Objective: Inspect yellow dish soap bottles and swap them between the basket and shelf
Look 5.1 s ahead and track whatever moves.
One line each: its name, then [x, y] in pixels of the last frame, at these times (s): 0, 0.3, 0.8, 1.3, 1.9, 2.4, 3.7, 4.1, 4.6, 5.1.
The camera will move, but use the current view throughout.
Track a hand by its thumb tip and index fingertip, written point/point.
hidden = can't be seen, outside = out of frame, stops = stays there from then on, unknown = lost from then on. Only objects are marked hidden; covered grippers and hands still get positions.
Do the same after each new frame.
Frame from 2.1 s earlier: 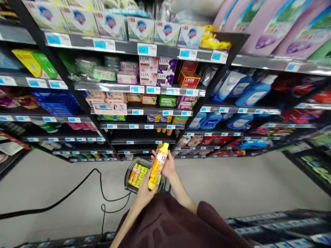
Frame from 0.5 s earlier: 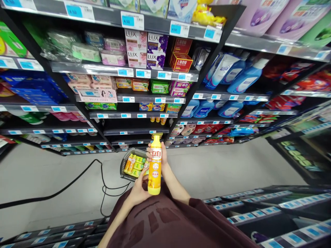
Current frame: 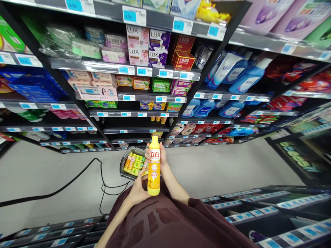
yellow dish soap bottle: [154, 167] [154, 167] [153, 167] [154, 166] [153, 166] [153, 166] [154, 166] [154, 165] [153, 161] [149, 158]
left hand: [156, 191]/[148, 169] [155, 192]/[148, 170] [155, 191]/[147, 169] [156, 191]/[148, 168] [156, 190]/[147, 169] [156, 191]/[147, 169] [155, 191]/[147, 168] [155, 191]/[148, 167] [154, 185]/[146, 164] [149, 176]/[142, 163]
right hand: [159, 142]/[149, 145] [159, 142]/[149, 146] [160, 141]/[149, 148] [161, 140]/[150, 147] [159, 141]/[148, 147] [159, 141]/[149, 146] [159, 142]/[146, 144] [160, 142]/[148, 143] [161, 140]/[153, 140] [159, 140]/[153, 139]

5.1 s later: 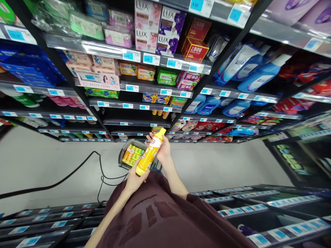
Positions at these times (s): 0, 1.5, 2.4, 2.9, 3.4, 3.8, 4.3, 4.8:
yellow dish soap bottle: [151, 153] [157, 159] [155, 159] [151, 156] [154, 157] [153, 158] [153, 156] [159, 160]
left hand: [149, 171]/[142, 157] [147, 171]/[154, 167] [152, 175]/[156, 173] [151, 171]/[146, 163] [153, 176]/[151, 167] [153, 176]/[152, 166] [153, 174]/[147, 162] [149, 167]/[157, 169]
right hand: [161, 135]/[155, 133] [172, 138]/[164, 139] [163, 135]/[155, 137] [153, 138]/[154, 138] [161, 141]/[157, 136] [157, 139]/[153, 137] [154, 140]/[155, 140] [170, 142]/[165, 139]

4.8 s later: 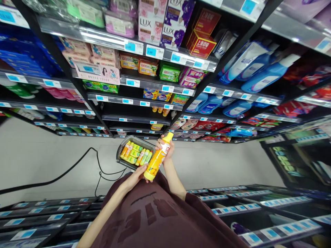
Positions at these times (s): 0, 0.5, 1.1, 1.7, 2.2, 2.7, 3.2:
yellow dish soap bottle: [158, 158] [153, 156] [146, 162] [145, 161] [144, 157] [155, 152] [150, 155]
left hand: [148, 165]/[155, 167] [145, 165]/[154, 169] [142, 160]/[152, 170] [141, 161]/[150, 169] [142, 161]/[143, 161] [150, 166]/[147, 155] [146, 166]/[147, 156]
right hand: [170, 140]/[165, 137] [161, 137]/[157, 136] [147, 142]/[144, 142] [145, 141]/[145, 142] [143, 142]/[146, 139] [167, 142]/[156, 135] [152, 151]/[153, 146]

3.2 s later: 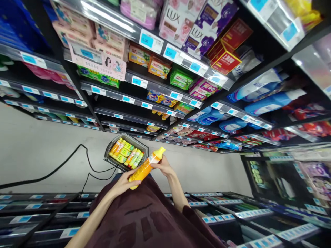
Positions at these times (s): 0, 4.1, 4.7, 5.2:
yellow dish soap bottle: [146, 167] [124, 151] stops
yellow dish soap bottle: [116, 146] [124, 151] [132, 145] [138, 140]
left hand: [141, 181]/[142, 167] [127, 155]/[124, 157] unknown
right hand: [150, 165]/[151, 157] [143, 179]/[144, 175] [134, 147]/[131, 145] [139, 131]/[135, 130]

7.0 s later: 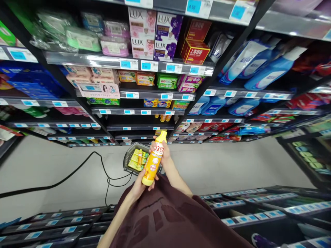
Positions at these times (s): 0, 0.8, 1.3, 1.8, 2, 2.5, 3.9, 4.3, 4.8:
yellow dish soap bottle: [155, 159] [155, 165] [157, 169] stops
left hand: [145, 168]/[156, 170] [158, 191]/[148, 166] [159, 194]/[150, 169] [156, 191]/[148, 169] stops
right hand: [162, 141]/[156, 139] [159, 145]/[153, 144] [162, 149]/[155, 148] [164, 153]/[155, 144] [165, 155]/[156, 145] [165, 155]/[157, 146] [165, 159]/[155, 146] stops

